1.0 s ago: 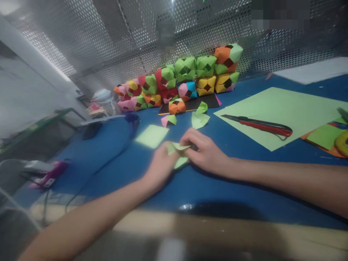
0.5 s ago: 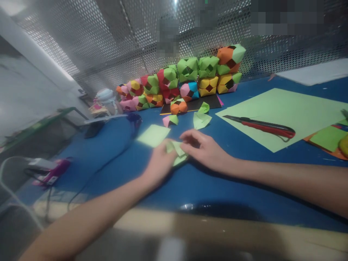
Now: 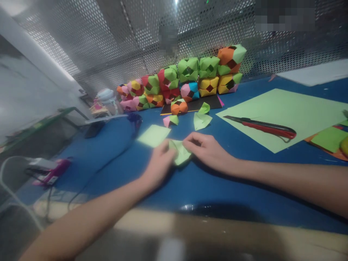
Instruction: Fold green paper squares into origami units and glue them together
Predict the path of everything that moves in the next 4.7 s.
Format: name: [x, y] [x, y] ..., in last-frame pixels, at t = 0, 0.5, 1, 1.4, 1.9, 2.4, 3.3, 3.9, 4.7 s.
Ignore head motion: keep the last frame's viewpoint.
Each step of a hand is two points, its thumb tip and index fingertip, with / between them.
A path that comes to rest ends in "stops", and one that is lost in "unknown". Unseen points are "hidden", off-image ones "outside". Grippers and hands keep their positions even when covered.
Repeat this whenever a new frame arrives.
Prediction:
light green folded paper unit: [180, 152] [180, 153] [178, 152] [176, 154] [179, 154] [184, 159] [175, 149] [176, 150] [178, 153]
left hand: [177, 151]/[179, 151] [179, 144]/[180, 148] [175, 140]/[177, 147] [176, 142]/[175, 152] [179, 151]/[181, 150] [182, 153]/[182, 154] [173, 147]/[172, 145] [176, 147]/[176, 143] [181, 147]/[178, 148]

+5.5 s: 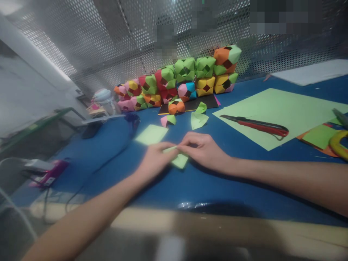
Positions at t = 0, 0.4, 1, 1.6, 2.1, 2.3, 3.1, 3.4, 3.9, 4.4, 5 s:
light green folded paper unit: [178, 158] [177, 153] [176, 149] [177, 154] [181, 158] [182, 159] [176, 153] [176, 154] [175, 149] [173, 147] [170, 147]
light green folded paper unit: [198, 120] [198, 120] [198, 120] [198, 120] [198, 120] [198, 120] [198, 120] [198, 120] [197, 121] [198, 118] [177, 143]
left hand: [180, 150]/[180, 151] [177, 145]/[179, 142] [169, 145]/[174, 137] [173, 151]/[176, 150] [177, 155]/[179, 154] [177, 155]/[180, 154] [174, 152]/[176, 151] [174, 152]/[177, 150] [169, 150]/[174, 146] [169, 148]/[172, 145] [173, 145]/[174, 142]
right hand: [180, 147]/[181, 153] [180, 142]/[180, 147] [181, 146]/[185, 151] [179, 149]/[182, 151] [180, 145]/[182, 151] [180, 143]/[182, 150] [182, 150]/[187, 154] [182, 151]/[187, 154] [196, 113]/[195, 108] [201, 119]/[202, 122] [180, 141]/[181, 142]

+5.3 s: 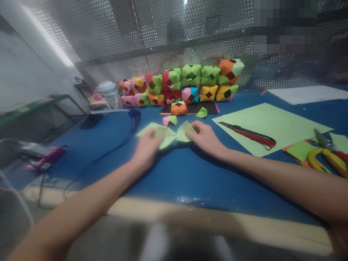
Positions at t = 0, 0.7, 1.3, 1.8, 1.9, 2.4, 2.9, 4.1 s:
light green folded paper unit: [165, 137] [169, 139] [173, 143] [173, 143] [174, 144] [174, 146] [172, 144] [172, 148]
light green folded paper unit: [184, 132] [176, 145] [178, 148] [177, 148] [177, 149] [178, 150] [176, 147] [175, 151]
left hand: [168, 137]/[168, 133] [176, 139]/[167, 132] [172, 143]/[173, 140] [173, 144]/[176, 142] [173, 144]/[176, 142] [177, 141]/[176, 145] [171, 143]/[168, 144] [174, 144]/[173, 146]
right hand: [187, 132]/[188, 133] [179, 137]/[180, 141] [177, 140]/[178, 145] [176, 143]/[176, 146] [179, 140]/[176, 145] [179, 140]/[180, 150] [177, 142]/[179, 145] [179, 144]/[184, 150]

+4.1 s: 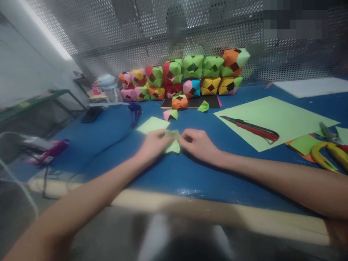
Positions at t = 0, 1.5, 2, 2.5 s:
light green folded paper unit: [172, 141] [166, 140] [100, 148] [130, 137]
light green folded paper unit: [175, 145] [170, 144] [102, 155] [136, 138]
blue hot glue gun: [135, 111] hidden hidden [133, 133]
left hand: [175, 138]/[173, 140] [161, 138]/[166, 138] [98, 145]/[97, 149] [129, 140]/[126, 140]

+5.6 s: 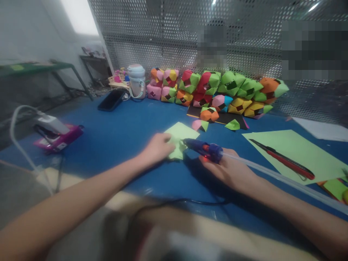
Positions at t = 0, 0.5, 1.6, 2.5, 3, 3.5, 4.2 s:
light green folded paper unit: hidden [176, 145] [178, 146] [197, 165] [199, 165] [199, 169] [200, 173]
light green folded paper unit: hidden [179, 149] [182, 150] [201, 172] [204, 170] [204, 174] [205, 178]
blue hot glue gun: [207, 150] [211, 148] [229, 141] stops
right hand: [201, 159]/[203, 163] [203, 155]/[203, 163] [220, 145]/[229, 159] [204, 159]/[205, 162] [207, 161]/[206, 160] [206, 160]/[207, 161] [206, 161]/[204, 165]

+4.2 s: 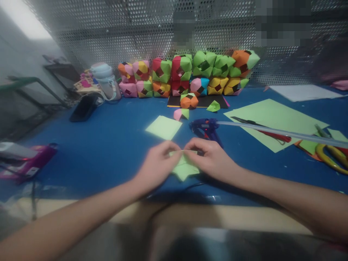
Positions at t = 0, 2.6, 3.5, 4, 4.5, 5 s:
light green folded paper unit: [182, 165] hidden [169, 147] stops
light green folded paper unit: [187, 169] hidden [173, 152] stops
blue hot glue gun: [205, 127] [207, 134] [198, 148] [201, 148] [199, 149] [204, 144]
right hand: [186, 152]/[185, 156] [200, 142]/[201, 146] [198, 154]/[202, 157] [198, 154]/[205, 158] [199, 155]/[205, 159] [199, 152]/[205, 158]

